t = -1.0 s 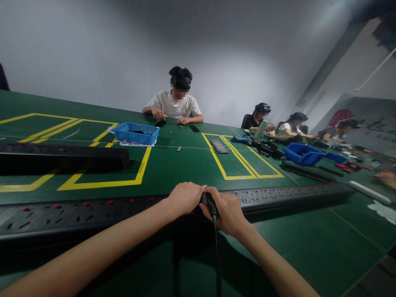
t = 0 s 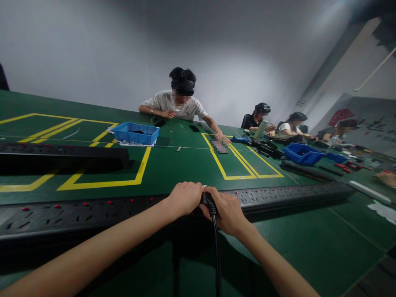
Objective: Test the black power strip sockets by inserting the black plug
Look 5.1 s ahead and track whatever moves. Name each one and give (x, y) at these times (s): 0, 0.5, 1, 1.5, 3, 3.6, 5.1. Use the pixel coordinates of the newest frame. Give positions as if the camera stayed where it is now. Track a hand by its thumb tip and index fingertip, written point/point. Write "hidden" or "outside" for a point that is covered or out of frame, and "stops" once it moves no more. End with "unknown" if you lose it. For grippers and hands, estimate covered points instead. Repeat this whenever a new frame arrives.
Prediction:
black plug with cable: (210, 202) (210, 202) (217, 199) (231, 191) (225, 196) (224, 196) (225, 201)
left hand: (199, 193)/(199, 191) (201, 191)/(199, 191) (203, 189)/(199, 192) (205, 187)/(198, 192) (206, 188)/(199, 192) (206, 188)/(199, 192) (213, 192)/(208, 195)
right hand: (204, 205)/(204, 192) (204, 202)/(204, 191) (210, 196)/(213, 188) (224, 190)/(224, 185) (221, 196)/(220, 191) (220, 197)/(218, 192) (218, 194)/(220, 193)

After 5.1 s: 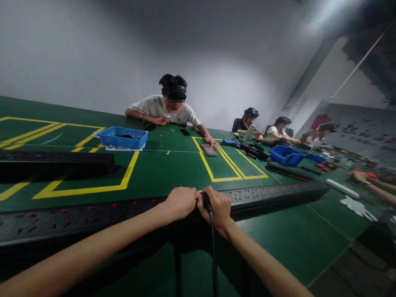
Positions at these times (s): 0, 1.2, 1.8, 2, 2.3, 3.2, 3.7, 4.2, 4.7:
black plug with cable: (207, 202) (152, 213) (153, 213) (152, 213) (152, 213) (155, 213) (166, 210) stops
left hand: (197, 194)/(193, 198) (148, 206)/(151, 209) (153, 201)/(158, 201) (154, 201)/(158, 201) (153, 202)/(157, 202) (149, 203)/(150, 207) (160, 202)/(159, 206) stops
right hand: (201, 196)/(203, 195) (143, 214)/(155, 204) (147, 216)/(152, 200) (147, 216)/(153, 201) (148, 216)/(152, 201) (151, 213)/(153, 201) (161, 211)/(161, 198) stops

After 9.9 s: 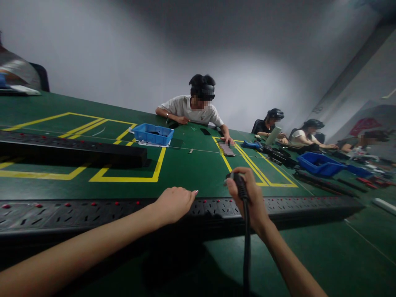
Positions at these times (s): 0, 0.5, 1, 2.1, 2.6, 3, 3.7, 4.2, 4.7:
black plug with cable: (239, 183) (214, 209) stops
left hand: (195, 195)/(189, 198) (195, 195)/(192, 196) (205, 195)/(199, 200) (205, 200)/(202, 201) (203, 201)/(201, 202) (203, 200)/(201, 202) (203, 200)/(200, 202) stops
right hand: (230, 180)/(234, 174) (209, 207)/(210, 202) (209, 209)/(210, 200) stops

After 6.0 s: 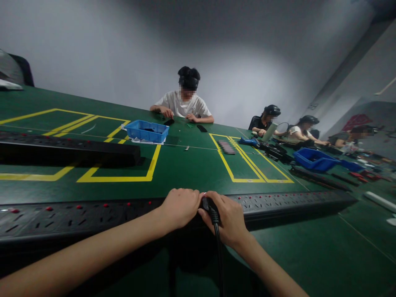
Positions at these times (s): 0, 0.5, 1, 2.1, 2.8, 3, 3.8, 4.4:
right hand: (202, 210)/(204, 197) (201, 211)/(204, 198) (203, 207)/(205, 199) (205, 207)/(205, 198) (188, 228)/(208, 193) (186, 230)/(210, 193) (190, 223)/(210, 194) (195, 221)/(210, 195)

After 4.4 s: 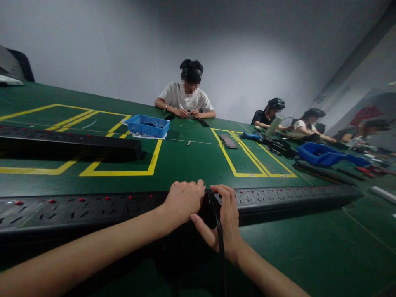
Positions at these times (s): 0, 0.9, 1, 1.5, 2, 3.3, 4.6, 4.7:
left hand: (204, 188)/(199, 191) (204, 188)/(200, 193) (203, 189)/(201, 192) (203, 189)/(201, 192) (201, 191)/(201, 193) (198, 197)/(201, 194) (200, 194)/(201, 193) (201, 194)/(201, 193)
right hand: (197, 215)/(212, 189) (206, 207)/(210, 190) (207, 206)/(209, 190) stops

